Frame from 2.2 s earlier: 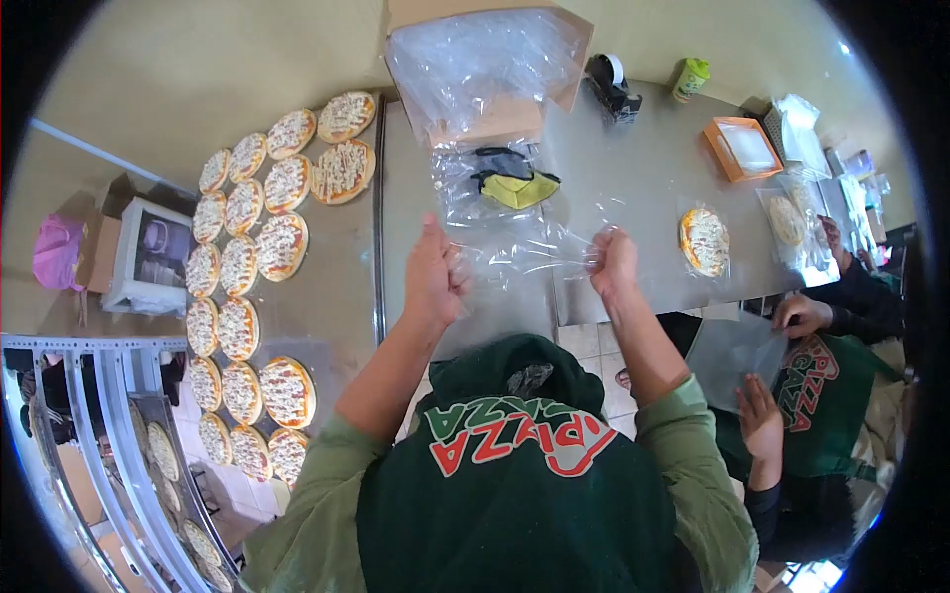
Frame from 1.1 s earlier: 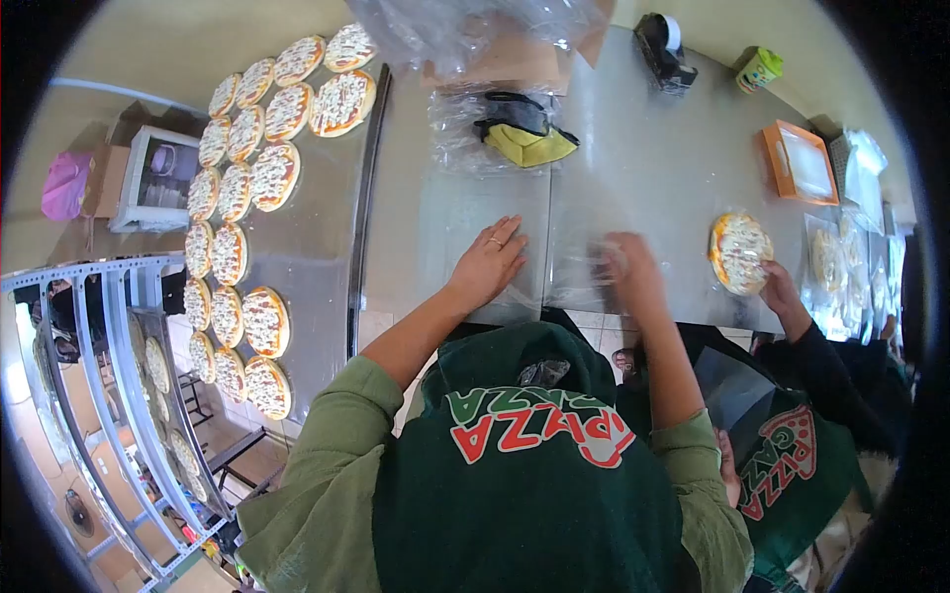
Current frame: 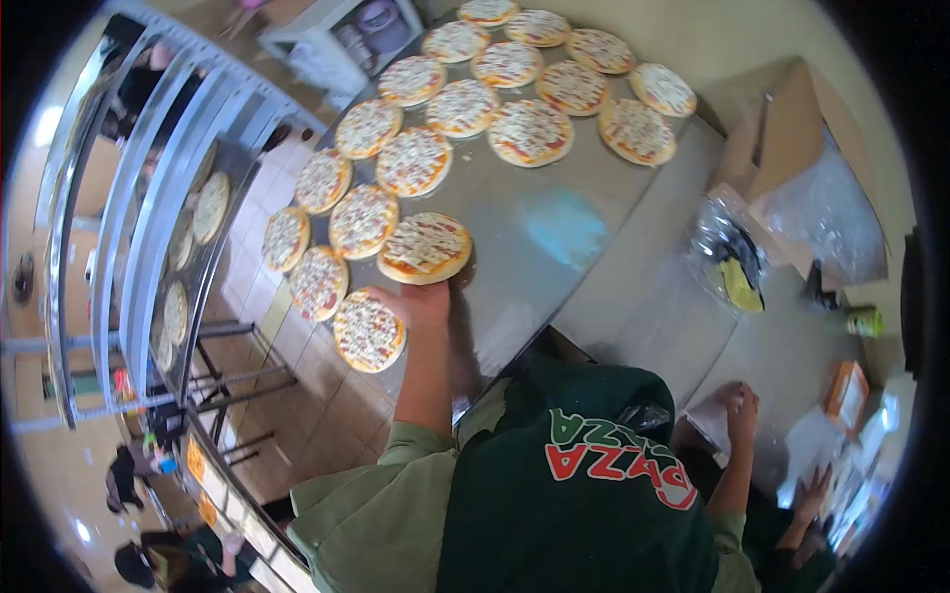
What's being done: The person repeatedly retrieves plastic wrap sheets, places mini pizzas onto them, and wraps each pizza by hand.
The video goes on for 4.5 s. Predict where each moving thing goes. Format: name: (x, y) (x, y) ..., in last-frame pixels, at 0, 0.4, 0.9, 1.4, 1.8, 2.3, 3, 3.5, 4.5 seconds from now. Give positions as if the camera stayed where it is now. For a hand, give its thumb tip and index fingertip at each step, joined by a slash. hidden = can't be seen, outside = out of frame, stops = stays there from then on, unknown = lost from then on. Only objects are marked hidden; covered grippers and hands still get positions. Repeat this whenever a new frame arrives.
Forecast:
mini pizza: (425, 248) (543, 239) (717, 387) (717, 383) (717, 383) (717, 383) (717, 383) (725, 391) (793, 439)
clear plastic wrap sheet: (675, 338) (675, 338) (675, 338) (678, 365) (703, 381) (710, 387) (733, 398) (727, 391) (793, 439)
left hand: (367, 292)/(402, 248) (484, 223)/(535, 210) (724, 326)/(734, 371) (678, 311)/(678, 292) (736, 351)/(730, 337) (721, 426)/(736, 410) (785, 385)/(814, 366) (734, 375)/(747, 343) (715, 280)/(712, 272)
right hand: (731, 402)/(743, 385) (725, 426)/(744, 405) (735, 435)/(747, 426) (618, 370)/(636, 360) (719, 424)/(714, 425) (743, 441)/(756, 444) (728, 431)/(735, 427) (730, 415)/(739, 413) (740, 291)/(750, 276)

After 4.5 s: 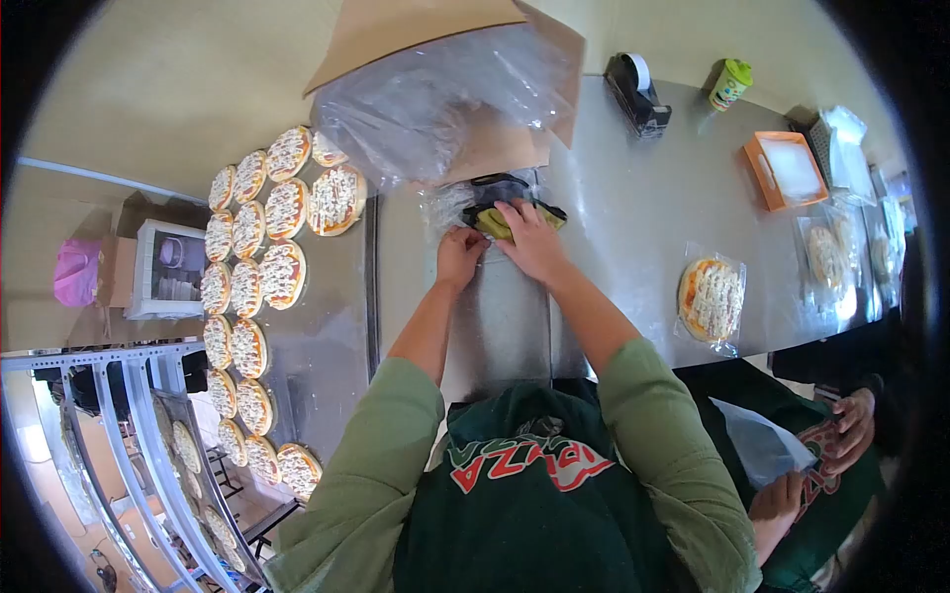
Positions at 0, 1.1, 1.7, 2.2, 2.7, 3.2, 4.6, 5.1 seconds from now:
mini pizza: (300, 471) (300, 471) (300, 471) (300, 471) (300, 471) (300, 471) (294, 448) (509, 330)
clear plastic wrap sheet: (468, 212) (338, 267) (398, 281) (477, 314) (539, 320) (563, 318) stops
yellow and grey cloth: (511, 209) (495, 196) (500, 207) stops
left hand: (487, 246)/(479, 241) (285, 304)/(281, 298) (378, 335)/(366, 325) (397, 326)/(412, 347) (437, 324)/(434, 325) (544, 370)/(536, 309) (283, 488)/(278, 452) (432, 304)/(500, 296)
right hand: (508, 237)/(507, 213) (460, 245)/(456, 203) (386, 333)/(368, 327) (453, 354)/(448, 361) (639, 304)/(640, 302) (676, 308)/(684, 293) (630, 313)/(642, 286) (650, 318)/(664, 292)

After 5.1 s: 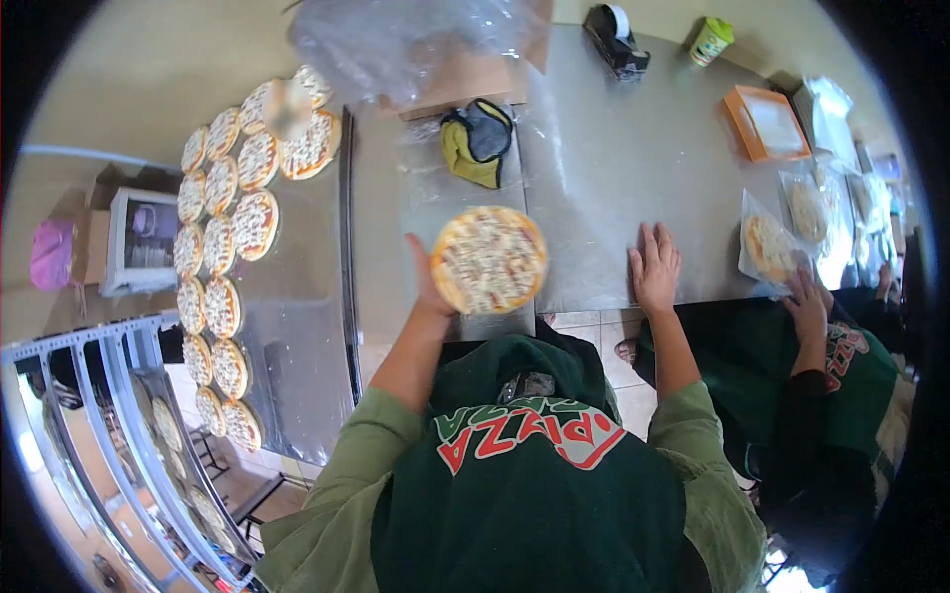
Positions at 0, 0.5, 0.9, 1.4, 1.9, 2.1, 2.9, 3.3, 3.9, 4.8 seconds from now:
mini pizza: (488, 259) (562, 264) (562, 264) (562, 264) (562, 264) (562, 264) (595, 254) (698, 234) stops
clear plastic wrap sheet: (557, 264) (557, 264) (530, 270) (560, 268) (559, 270) (563, 267) (593, 254) (698, 234) stops
clear plastic wrap sheet: hidden hidden hidden hidden hidden hidden hidden (436, 152) (324, 183) (433, 229)
left hand: (407, 236)/(478, 227) (473, 231)/(457, 217) (469, 225)/(464, 232) (541, 272)/(523, 245) (543, 285)/(545, 238) (544, 281)/(541, 232) (552, 251)/(543, 221) (455, 197)/(450, 193) (289, 207)/(300, 204) (403, 239)/(411, 249)
right hand: (634, 252)/(648, 226) (527, 318)/(520, 290) (480, 329)/(475, 318) (658, 282)/(686, 267) (612, 280)/(617, 274) (554, 294)/(555, 270) (619, 231)/(633, 226) (587, 164)/(593, 137) (480, 153)/(487, 122) (440, 239)/(432, 233)

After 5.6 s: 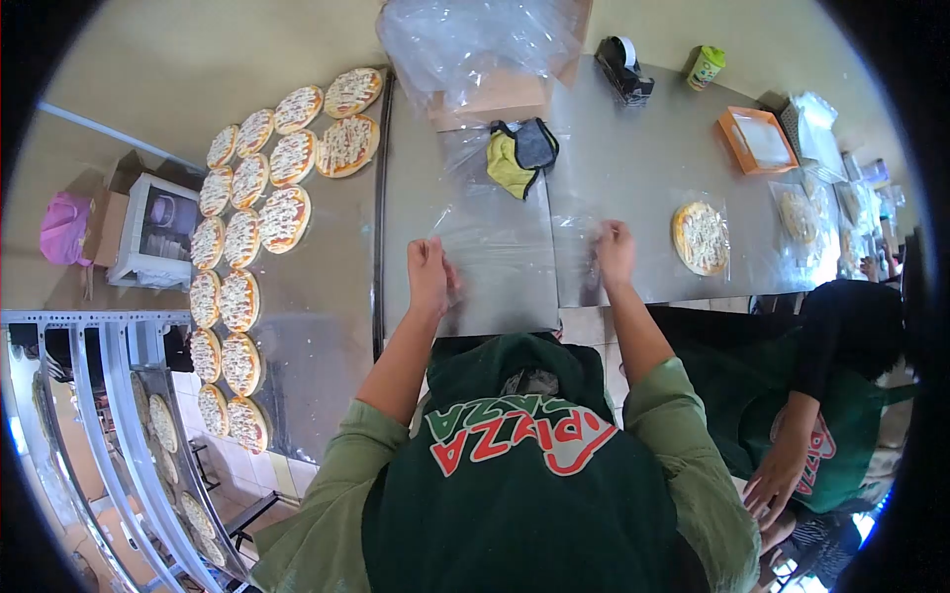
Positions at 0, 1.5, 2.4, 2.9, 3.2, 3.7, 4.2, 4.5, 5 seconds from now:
mini pizza: (285, 218) (285, 218) (344, 214) (560, 262) stops
clear plastic wrap sheet: (520, 252) (542, 273) (542, 273) (542, 273) (531, 273) (558, 268) (570, 271) (565, 266) (564, 265)
left hand: (431, 237)/(439, 250) (423, 230)/(390, 204) (291, 240)/(321, 201) (505, 214)/(557, 233) (474, 235)/(457, 222) (449, 209)/(458, 220) (572, 293)/(569, 226) (576, 277)/(573, 224) (565, 259)/(574, 226)
right hand: (606, 225)/(601, 227) (627, 251)/(621, 217) (617, 270)/(623, 232) (631, 271)/(638, 240) (538, 291)/(542, 272) (546, 290)/(545, 290) (649, 283)/(667, 281) (638, 266)/(642, 263) (561, 297)/(562, 280)

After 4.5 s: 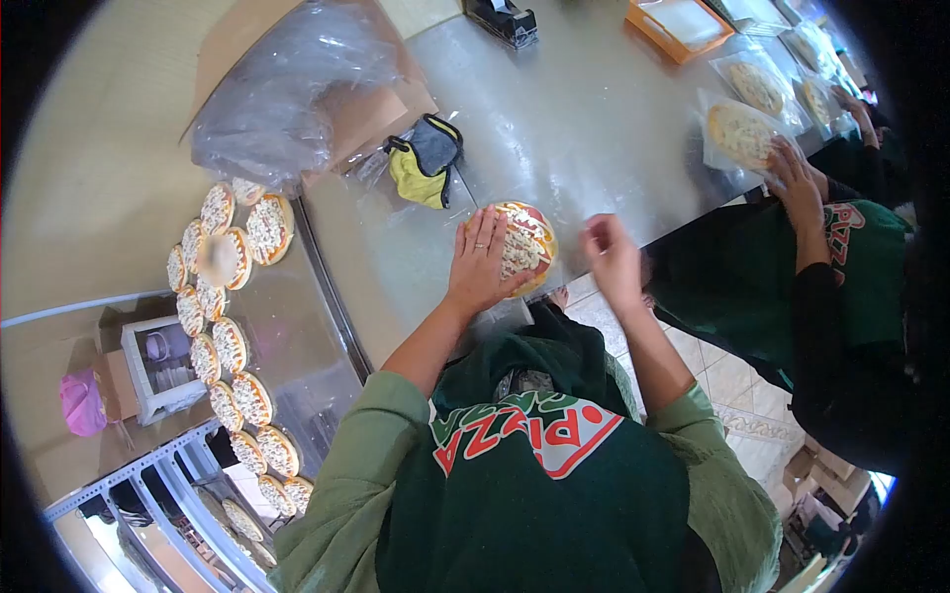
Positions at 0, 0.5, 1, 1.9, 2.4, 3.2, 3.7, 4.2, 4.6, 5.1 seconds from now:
mini pizza: (514, 248) (514, 248) (538, 222) (622, 171) stops
clear plastic wrap sheet: (522, 248) (509, 254) (536, 222) (622, 171) stops
clear plastic wrap sheet: hidden hidden (381, 174) (324, 240) (336, 265) (446, 272) (350, 264) (431, 243) (462, 248) (501, 253)
left hand: (526, 270)/(500, 217) (506, 258)/(500, 220) (490, 230)/(478, 218) (282, 279)/(288, 281) (313, 286)/(323, 283) (401, 297)/(393, 281) (234, 315)/(220, 312) (312, 301)/(317, 311) (308, 288)/(332, 311) (411, 284)/(389, 275)
right hand: (586, 235)/(589, 229) (516, 299)/(510, 281) (552, 196)/(568, 186) (417, 171)/(407, 143) (332, 291)/(316, 267) (406, 232)/(425, 159) (351, 290)/(346, 291) (429, 242)/(424, 239) (518, 190)/(516, 201) (559, 195)/(561, 192)

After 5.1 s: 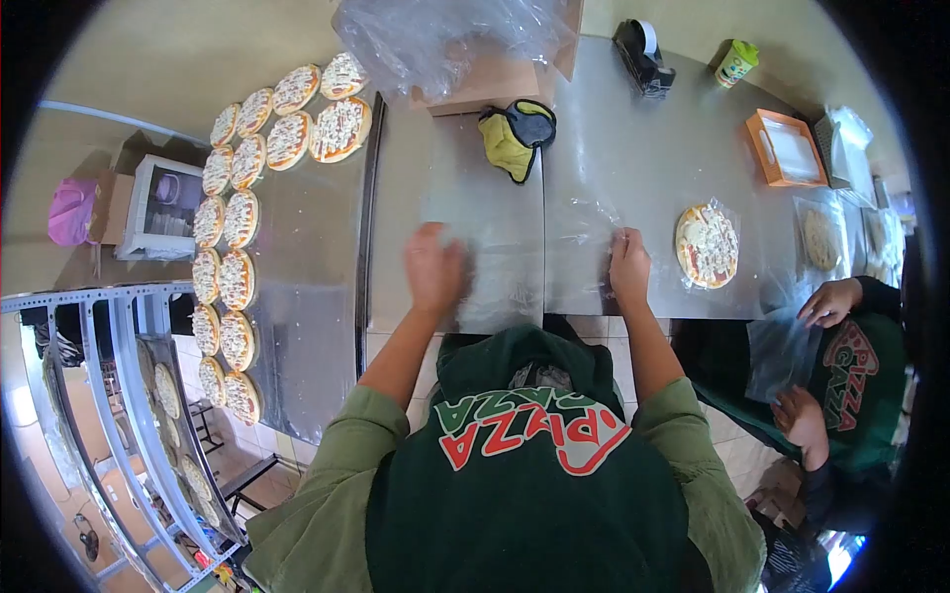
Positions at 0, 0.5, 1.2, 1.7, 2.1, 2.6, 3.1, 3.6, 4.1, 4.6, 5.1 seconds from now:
mini pizza: (236, 279) (236, 279) (236, 279) (248, 271) (449, 231) (545, 255) (546, 255) (546, 255) (546, 255) (546, 255) (514, 261)
clear plastic wrap sheet: (534, 259) (547, 255) (547, 255) (547, 255) (547, 255) (547, 255) (537, 254) (558, 262) (548, 260) (535, 259) (518, 264)
left hand: (458, 245)/(443, 227) (521, 286)/(506, 230) (223, 328)/(241, 302) (227, 313)/(229, 273) (370, 219)/(428, 205) (478, 232)/(497, 237) (439, 225)/(431, 225) (550, 291)/(545, 229) (579, 271)/(569, 231) (544, 199)/(537, 202) (514, 267)/(514, 228)
right hand: (621, 236)/(623, 235) (588, 244)/(585, 216) (577, 252)/(578, 218) (570, 266)/(578, 221) (594, 267)/(610, 233) (613, 270)/(624, 244) (451, 313)/(444, 297) (596, 294)/(608, 290) (609, 281)/(613, 278) (549, 307)/(546, 293) (508, 316)/(506, 304)

